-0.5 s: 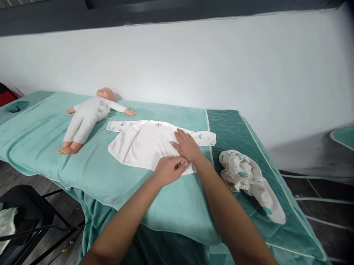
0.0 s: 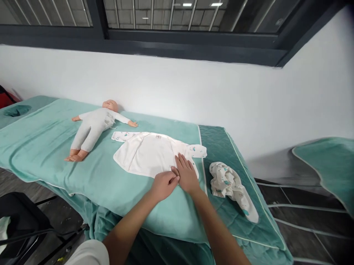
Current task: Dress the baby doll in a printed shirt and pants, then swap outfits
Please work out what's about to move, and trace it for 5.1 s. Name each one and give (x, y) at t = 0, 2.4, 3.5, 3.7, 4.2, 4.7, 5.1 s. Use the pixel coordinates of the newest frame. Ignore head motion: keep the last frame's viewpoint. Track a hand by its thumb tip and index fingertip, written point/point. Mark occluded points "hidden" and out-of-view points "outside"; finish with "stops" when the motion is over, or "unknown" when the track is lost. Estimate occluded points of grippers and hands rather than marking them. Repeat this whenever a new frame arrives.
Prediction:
baby doll: (98, 121) (160, 149) (170, 152) (172, 152) (167, 153) (166, 151) (158, 148)
printed baby shirt: (155, 155) (177, 163) (148, 158) (147, 157) (147, 156) (145, 155) (174, 160)
right hand: (173, 167)/(174, 155) (161, 125)/(168, 121) (138, 140)/(144, 138) (140, 139)/(146, 138) (164, 131)/(166, 128) (180, 142)/(184, 137) (170, 145)/(175, 135)

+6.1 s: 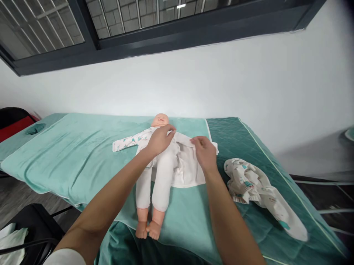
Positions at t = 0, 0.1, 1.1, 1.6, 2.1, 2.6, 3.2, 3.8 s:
baby doll: (159, 155) (159, 155) (153, 148) (152, 145) (151, 146) (153, 145) (153, 149) (153, 149)
printed baby shirt: (180, 158) (182, 161) (177, 159) (177, 156) (174, 157) (173, 155) (160, 147) (156, 146)
left hand: (174, 132)/(177, 131) (188, 139)/(190, 135) (176, 138)/(182, 135) (175, 140)/(178, 139) (176, 140)/(178, 140) (182, 139)/(186, 137) (156, 127)/(159, 127) (145, 163)/(144, 155)
right hand: (193, 139)/(191, 140) (208, 139)/(207, 137) (196, 146)/(198, 150) (220, 135)/(227, 145) (217, 134)/(220, 144) (184, 146)/(185, 141) (168, 160)/(166, 148) (163, 165)/(161, 163)

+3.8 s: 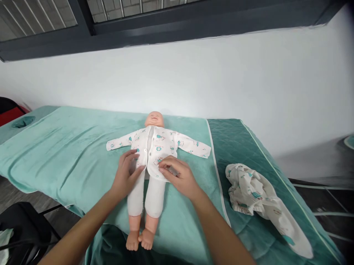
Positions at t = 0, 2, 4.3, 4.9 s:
baby doll: (150, 151) (160, 146) (157, 144) (157, 144)
printed baby shirt: (153, 147) (162, 143) (157, 142) (155, 142)
left hand: (140, 167)/(139, 157) (140, 131)/(147, 131) unknown
right hand: (161, 170)/(158, 169) (183, 132)/(181, 132) (167, 128)/(168, 126) (157, 123)/(157, 125)

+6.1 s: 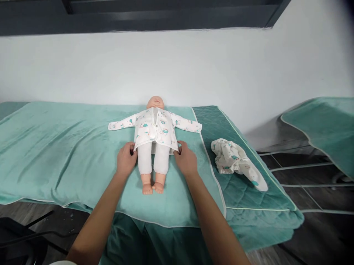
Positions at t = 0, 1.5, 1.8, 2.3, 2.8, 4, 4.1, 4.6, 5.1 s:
printed baby shirt: (155, 128) (152, 131) (152, 131) (152, 131) (150, 128) (139, 145) stops
printed baby pants: (235, 160) (235, 160) (223, 160) (224, 167) (224, 167) (196, 181) (197, 209) hidden hidden
left hand: (134, 152)/(135, 147) (155, 198)/(156, 183) (155, 188)/(160, 181) (146, 152)/(145, 140) (132, 135)/(134, 138) (156, 168)/(160, 161) (169, 179)/(169, 165) (125, 168)/(123, 166) unknown
right hand: (177, 152)/(177, 143) (235, 174)/(225, 162) (218, 166)/(219, 167) (169, 161)/(167, 148) (161, 145)/(161, 143) (176, 156)/(181, 155) (173, 146)/(183, 148) (114, 215)/(126, 175) (154, 173)/(144, 175)

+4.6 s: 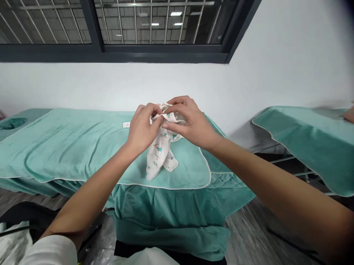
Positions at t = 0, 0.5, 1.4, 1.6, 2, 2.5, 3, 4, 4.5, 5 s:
printed baby pants: (161, 144) (154, 144) (153, 147) (157, 149) (162, 149) (165, 145) (166, 147) (162, 145) (161, 152) (161, 166)
left hand: (161, 118)/(161, 116) (148, 106)/(144, 104) (143, 109)/(143, 113) (157, 122)/(155, 123) (165, 130)/(159, 132) (170, 133)/(165, 137) (173, 139)/(173, 137) (164, 137)/(166, 137) (166, 137)/(167, 140) (168, 154)/(169, 155)
right hand: (164, 121)/(164, 115) (170, 122)/(166, 123) (160, 122)/(164, 123) (160, 117)/(164, 120) (160, 133)/(166, 138) (172, 119)/(168, 128) (171, 126)/(170, 128) (166, 127)/(161, 129) (167, 142)/(163, 140) (168, 154)/(167, 152)

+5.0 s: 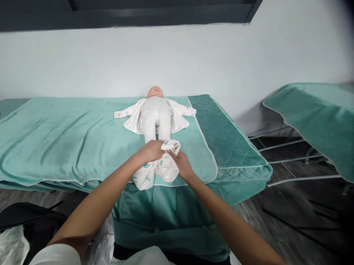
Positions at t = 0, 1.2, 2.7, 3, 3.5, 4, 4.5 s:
printed baby pants: (159, 166) (161, 135) (159, 132) (161, 131) (162, 140) (164, 150) (163, 155)
left hand: (168, 151)/(169, 151) (161, 121)/(159, 120) (154, 121)/(153, 121) (159, 124)/(157, 123) (154, 132)/(154, 131) (160, 149)/(159, 153) (152, 158)/(151, 160)
right hand: (168, 150)/(166, 146) (174, 121)/(174, 123) (158, 120)/(155, 118) (158, 117)/(155, 117) (158, 131)/(156, 129) (161, 140)/(159, 139) (158, 144)/(158, 143)

